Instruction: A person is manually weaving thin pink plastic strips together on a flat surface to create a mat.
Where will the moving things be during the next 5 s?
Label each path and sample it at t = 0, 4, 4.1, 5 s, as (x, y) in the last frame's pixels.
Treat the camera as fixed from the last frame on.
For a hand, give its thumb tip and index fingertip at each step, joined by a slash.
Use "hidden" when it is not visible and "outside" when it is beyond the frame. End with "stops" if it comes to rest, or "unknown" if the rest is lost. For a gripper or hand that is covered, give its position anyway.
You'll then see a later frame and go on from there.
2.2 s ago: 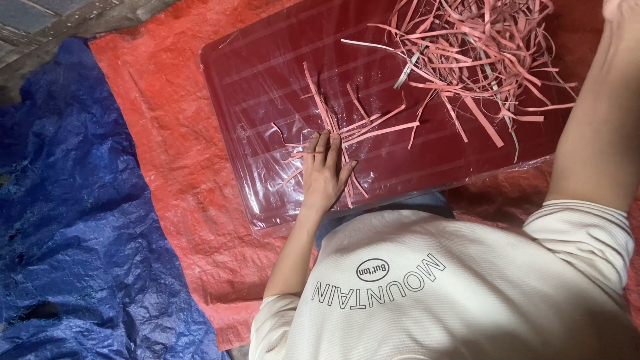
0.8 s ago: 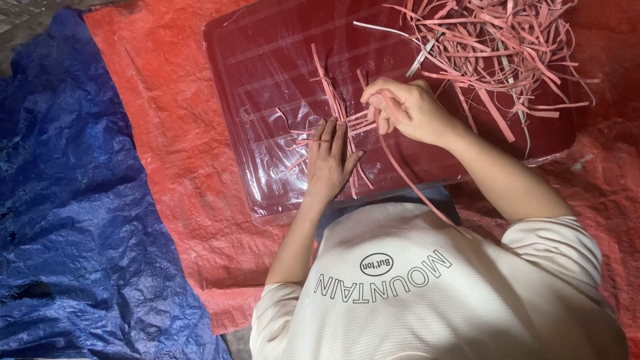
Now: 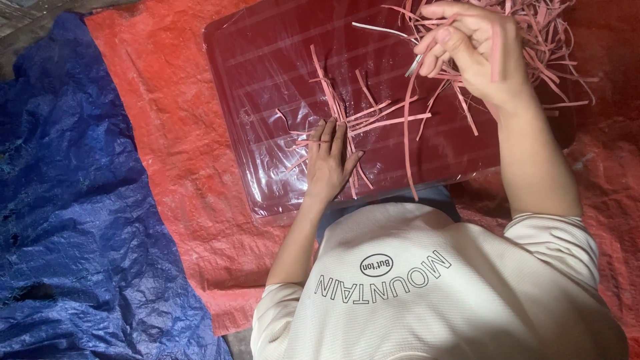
thin pink plastic strip: (408, 100) hidden hidden (375, 135)

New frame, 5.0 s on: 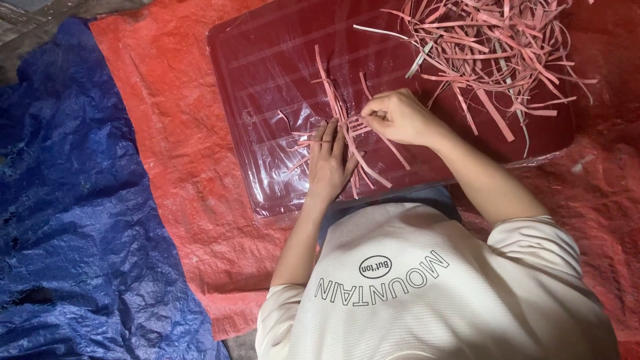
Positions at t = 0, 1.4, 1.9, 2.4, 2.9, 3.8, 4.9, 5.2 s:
thin pink plastic strip: (379, 134) (374, 138) (377, 139) (368, 136) (367, 118) (356, 126) stops
left hand: (364, 152)/(345, 126) (363, 152)/(345, 125) (364, 152)/(345, 125) (363, 152)/(344, 124) (364, 152)/(345, 123) (363, 151)/(355, 128) stops
right hand: (369, 117)/(362, 119) (392, 130)/(392, 127) (375, 128)/(372, 130) (364, 125)/(359, 120) (360, 124)/(360, 127) (358, 128)/(362, 130) (354, 112)/(364, 115) (357, 113)/(362, 115)

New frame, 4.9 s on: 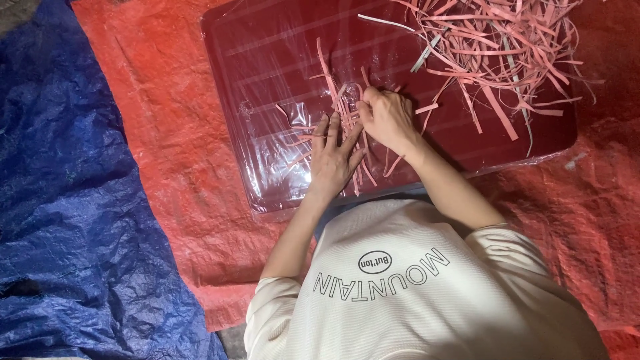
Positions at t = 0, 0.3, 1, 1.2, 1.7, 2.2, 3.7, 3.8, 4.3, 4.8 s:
thin pink plastic strip: (361, 116) (360, 116) (365, 120) (364, 120) (365, 118) (363, 111) (351, 111) (350, 111) (349, 110) (352, 116)
right hand: (358, 106)/(367, 109) (360, 107)/(365, 109) (375, 106)/(378, 109) (372, 110)/(374, 109) (375, 106)/(377, 109) (372, 100)/(378, 93) (342, 92)/(341, 91) (340, 96)/(339, 94) (374, 81)/(370, 69) (368, 132)/(359, 127)

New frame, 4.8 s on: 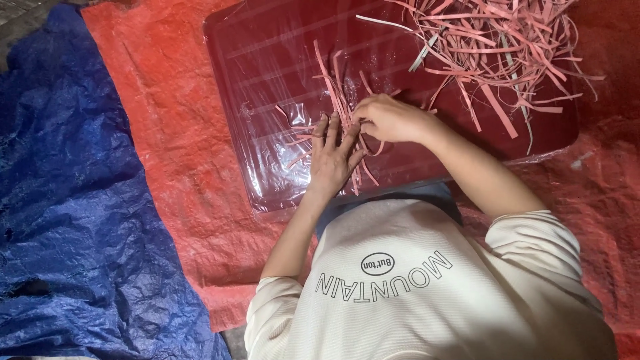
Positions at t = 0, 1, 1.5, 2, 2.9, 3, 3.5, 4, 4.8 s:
left hand: (367, 150)/(357, 124) (346, 139)/(344, 125) (340, 140)/(341, 128) (340, 137)/(337, 131) (341, 135)/(342, 133) (342, 136)/(342, 134) (342, 134)/(343, 134) (342, 137)/(338, 134) (340, 139)/(341, 130)
right hand: (366, 129)/(358, 125) (357, 130)/(355, 121) (355, 135)/(352, 126) (354, 136)/(352, 128) (355, 137)/(353, 129) (357, 137)/(354, 130) stops

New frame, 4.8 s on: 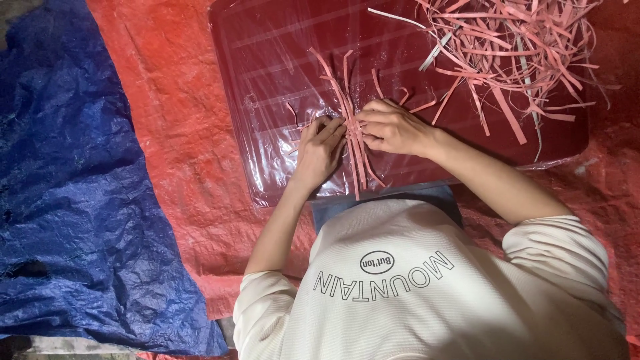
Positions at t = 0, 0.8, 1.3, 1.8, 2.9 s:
left hand: (344, 138)/(345, 129) (349, 142)/(352, 131) (348, 142)/(352, 129) (350, 139)/(354, 127) (366, 149)/(363, 125)

